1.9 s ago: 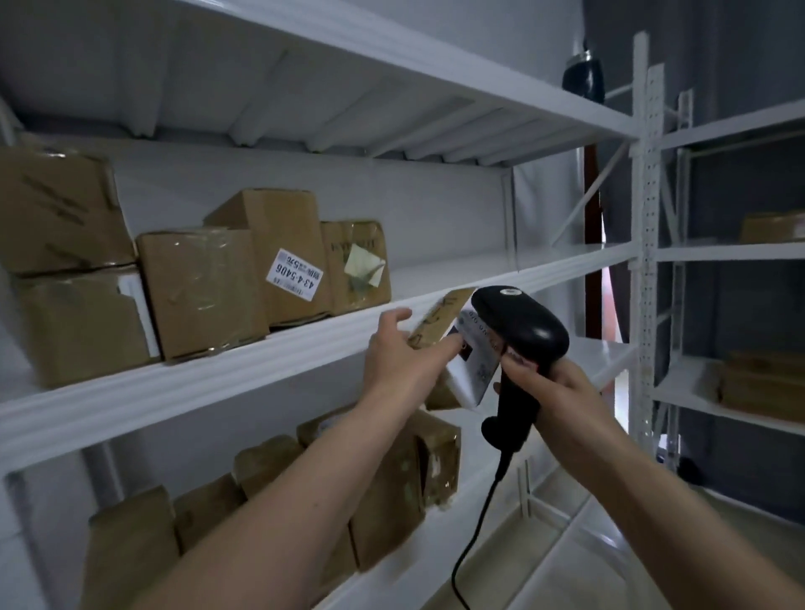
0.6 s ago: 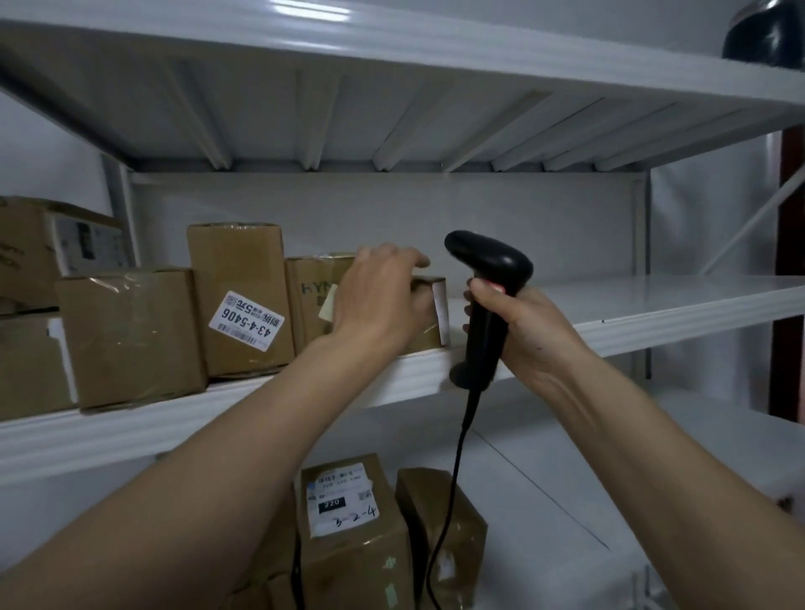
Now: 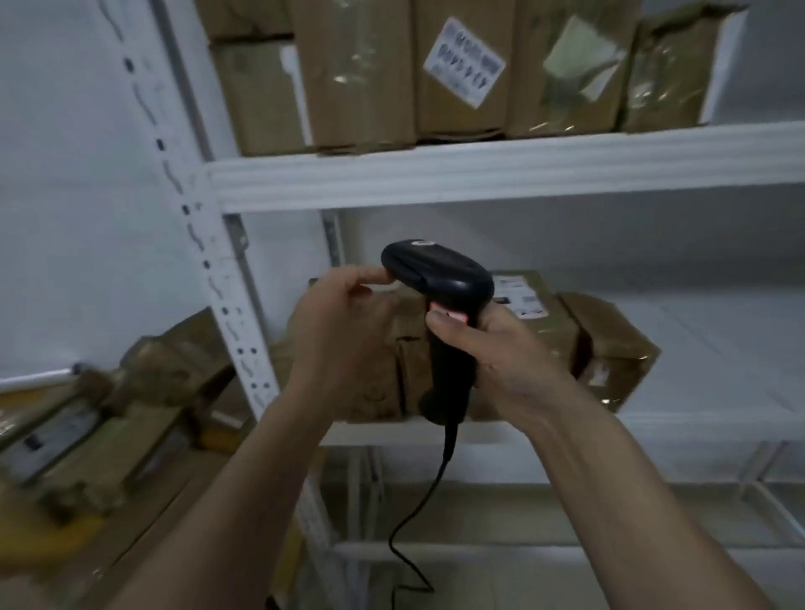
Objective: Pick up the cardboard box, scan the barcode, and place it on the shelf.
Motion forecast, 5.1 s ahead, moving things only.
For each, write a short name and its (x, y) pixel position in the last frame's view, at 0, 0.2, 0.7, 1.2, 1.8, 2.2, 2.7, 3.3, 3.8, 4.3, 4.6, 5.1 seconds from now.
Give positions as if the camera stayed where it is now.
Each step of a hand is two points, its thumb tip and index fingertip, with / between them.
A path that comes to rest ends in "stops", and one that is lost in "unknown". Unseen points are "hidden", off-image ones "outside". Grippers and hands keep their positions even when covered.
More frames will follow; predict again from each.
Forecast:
black handheld barcode scanner: (448, 321) (328, 377) (143, 469) (129, 498) (196, 507) (195, 513) (176, 487) (190, 489) (185, 486) (194, 478) (178, 456) (124, 419)
long cardboard box with blue handwriting on label: (138, 528) (138, 528) (138, 528) (138, 528) (138, 528) (147, 517) (156, 518) (142, 507) (102, 500) (129, 493) (119, 475) (105, 432)
left hand: (394, 293)/(396, 281) (271, 364)/(270, 346) (61, 501)/(56, 478) (52, 549)/(45, 527) (135, 547)/(107, 523) (148, 535)/(116, 507) (173, 529)/(143, 513) (149, 516)/(147, 488) (135, 520)/(93, 487) (101, 520)/(125, 498) (107, 500)/(130, 473) (86, 456)/(105, 422)
right hand: (423, 316)/(414, 298) (303, 375)/(295, 366) (119, 463)/(120, 460) (108, 489)/(117, 487) (181, 497)/(189, 496) (182, 500)/(191, 501) (162, 480)/(164, 480) (175, 476)/(189, 476) (167, 472)/(184, 472) (181, 464)/(192, 459) (163, 445)/(173, 439) (109, 417)/(105, 422)

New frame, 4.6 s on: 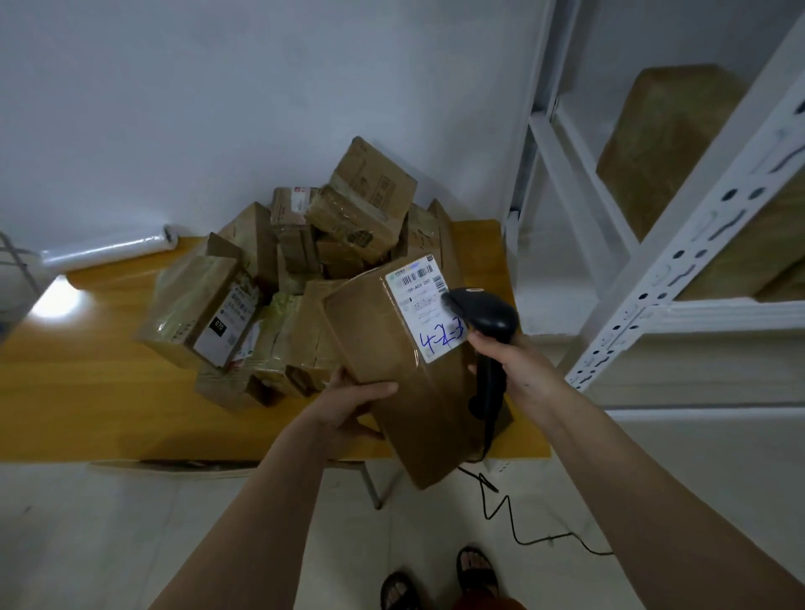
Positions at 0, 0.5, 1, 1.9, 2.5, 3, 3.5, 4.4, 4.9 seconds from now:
black handheld barcode scanner: (488, 348) (486, 313) (470, 338) outside outside outside outside outside outside
long cardboard box with blue handwriting on label: (405, 371) (381, 318) (368, 313) (552, 466) outside outside outside outside outside
left hand: (407, 400)/(374, 362) (365, 353)/(331, 305) (347, 351)/(310, 300) (605, 579)/(517, 414) outside outside outside outside outside
right hand: (464, 336)/(465, 327) (450, 310)/(458, 317) (430, 327)/(441, 347) (801, 539)/(780, 533) outside outside outside outside outside

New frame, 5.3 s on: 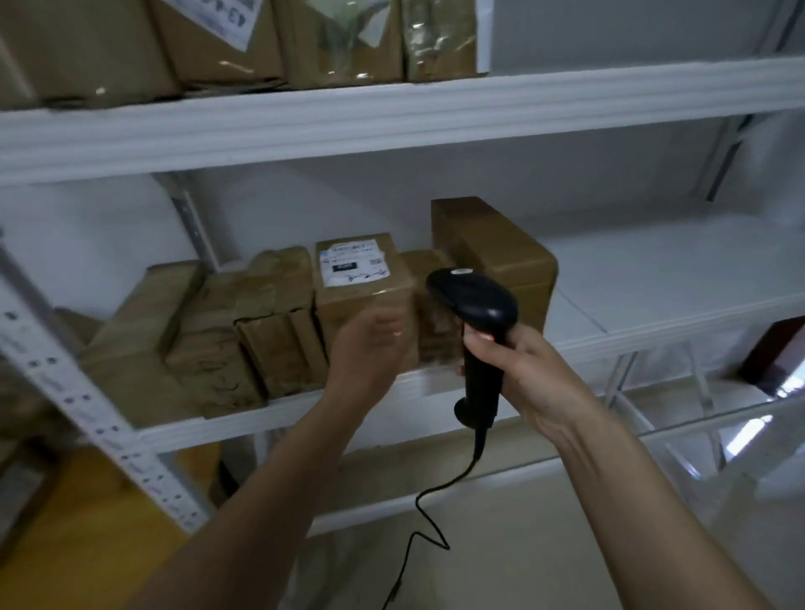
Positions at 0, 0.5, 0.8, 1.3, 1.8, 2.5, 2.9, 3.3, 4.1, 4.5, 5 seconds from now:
black handheld barcode scanner: (479, 337) (134, 541) outside (1, 557) (42, 436) (61, 411) (32, 404) outside outside outside outside
flat cardboard box with 070 label: (33, 363) (33, 363) (33, 363) (33, 363) (33, 363) (30, 355) (30, 355) outside outside outside outside
left hand: (406, 339)/(409, 318) (50, 575)/(53, 557) outside outside outside (7, 369)/outside outside outside outside outside outside
right hand: (462, 340)/(454, 330) (113, 559)/(108, 551) outside outside (15, 439)/(26, 437) (41, 409)/(55, 407) (15, 401)/(28, 398) outside outside outside outside

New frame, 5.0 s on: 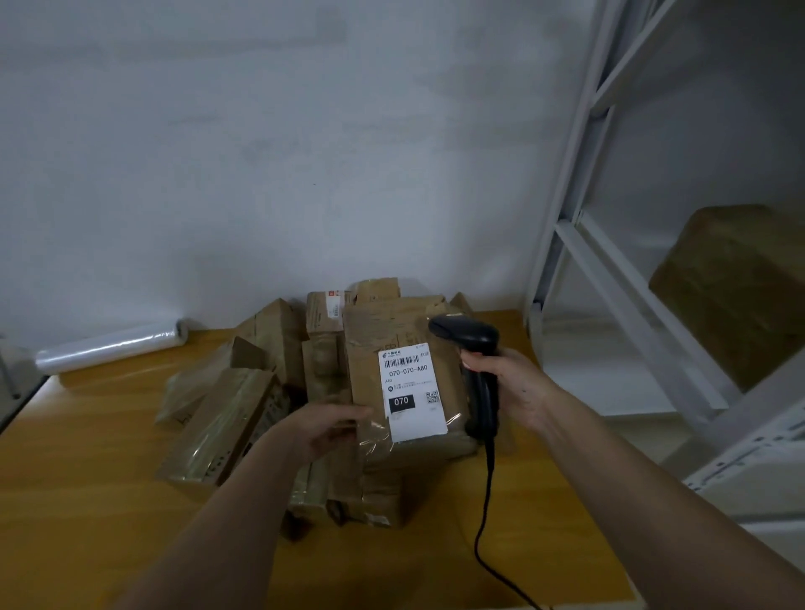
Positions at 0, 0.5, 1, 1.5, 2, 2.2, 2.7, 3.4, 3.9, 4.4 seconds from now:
black handheld barcode scanner: (477, 369) (495, 332) (496, 337) (504, 358) (607, 442) (748, 554) outside hidden hidden outside
flat cardboard box with 070 label: (405, 381) (379, 266) (389, 271) (409, 295) (490, 377) (547, 440) outside outside outside outside
left hand: (374, 418)/(374, 411) (374, 328)/(364, 313) (380, 330)/(363, 307) (394, 351)/(384, 327) (465, 447)/(451, 395) (531, 533)/(513, 449) outside outside outside outside
right hand: (457, 358)/(452, 352) (458, 325)/(462, 311) (456, 342)/(463, 336) (466, 360)/(472, 340) (560, 443)/(562, 409) (688, 555)/(682, 497) outside unknown

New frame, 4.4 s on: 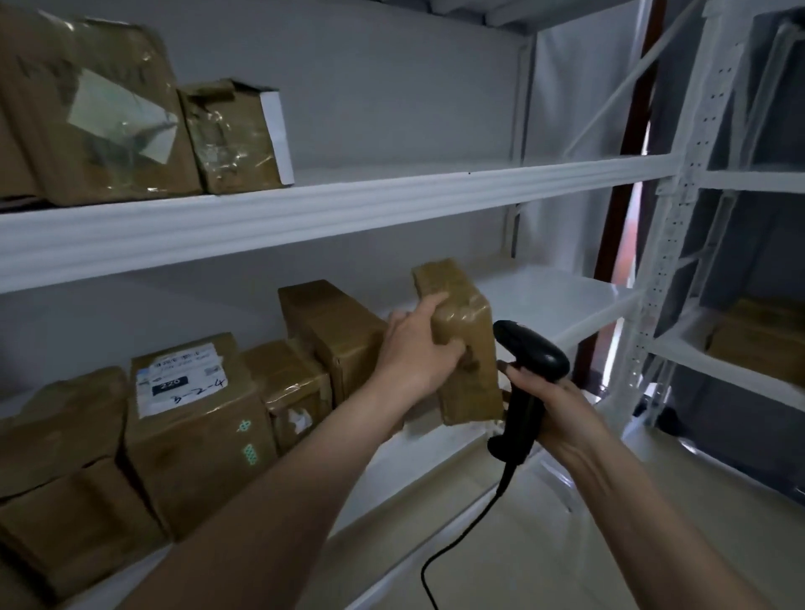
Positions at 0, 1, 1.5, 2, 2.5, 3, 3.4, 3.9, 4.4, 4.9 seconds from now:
black handheld barcode scanner: (527, 384) (465, 353) (424, 400) outside outside outside outside outside outside outside
flat cardboard box with 070 label: (455, 340) (408, 333) (392, 337) stops
left hand: (462, 342)/(444, 288) (417, 337)/(394, 312) (348, 390)/(365, 371) outside unknown
right hand: (505, 374)/(499, 362) (446, 354)/(446, 349) (405, 417)/(399, 386) outside outside outside outside outside outside outside

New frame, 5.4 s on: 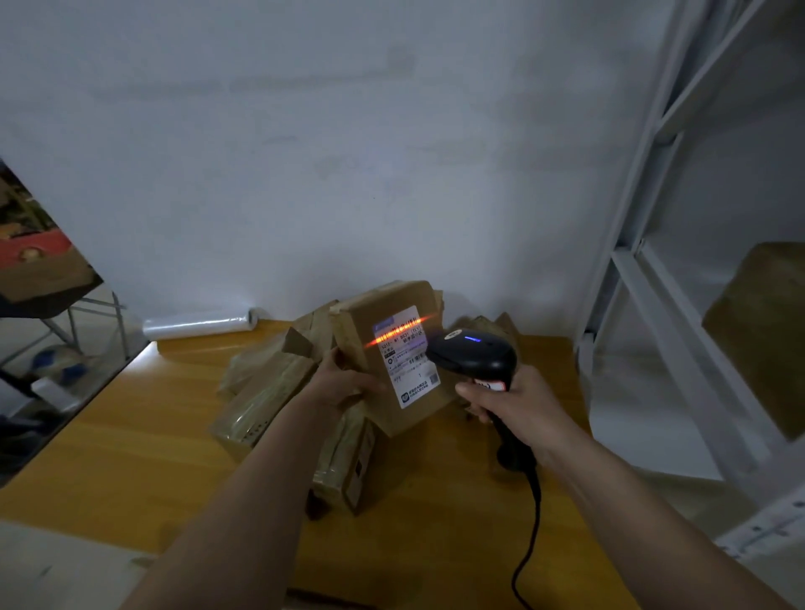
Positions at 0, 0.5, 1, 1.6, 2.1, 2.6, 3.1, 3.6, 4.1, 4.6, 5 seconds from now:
black handheld barcode scanner: (491, 390) (492, 399) (565, 490) outside hidden hidden hidden hidden hidden hidden hidden
cardboard box with 6008 sticker: (394, 357) (404, 363) (471, 423) outside outside hidden hidden hidden hidden hidden hidden
left hand: (390, 393)/(364, 350) (401, 394)/(385, 358) (450, 469)/(440, 402) outside outside unknown
right hand: (455, 386)/(459, 385) (457, 393)/(461, 388) (525, 475)/(530, 483) outside unknown

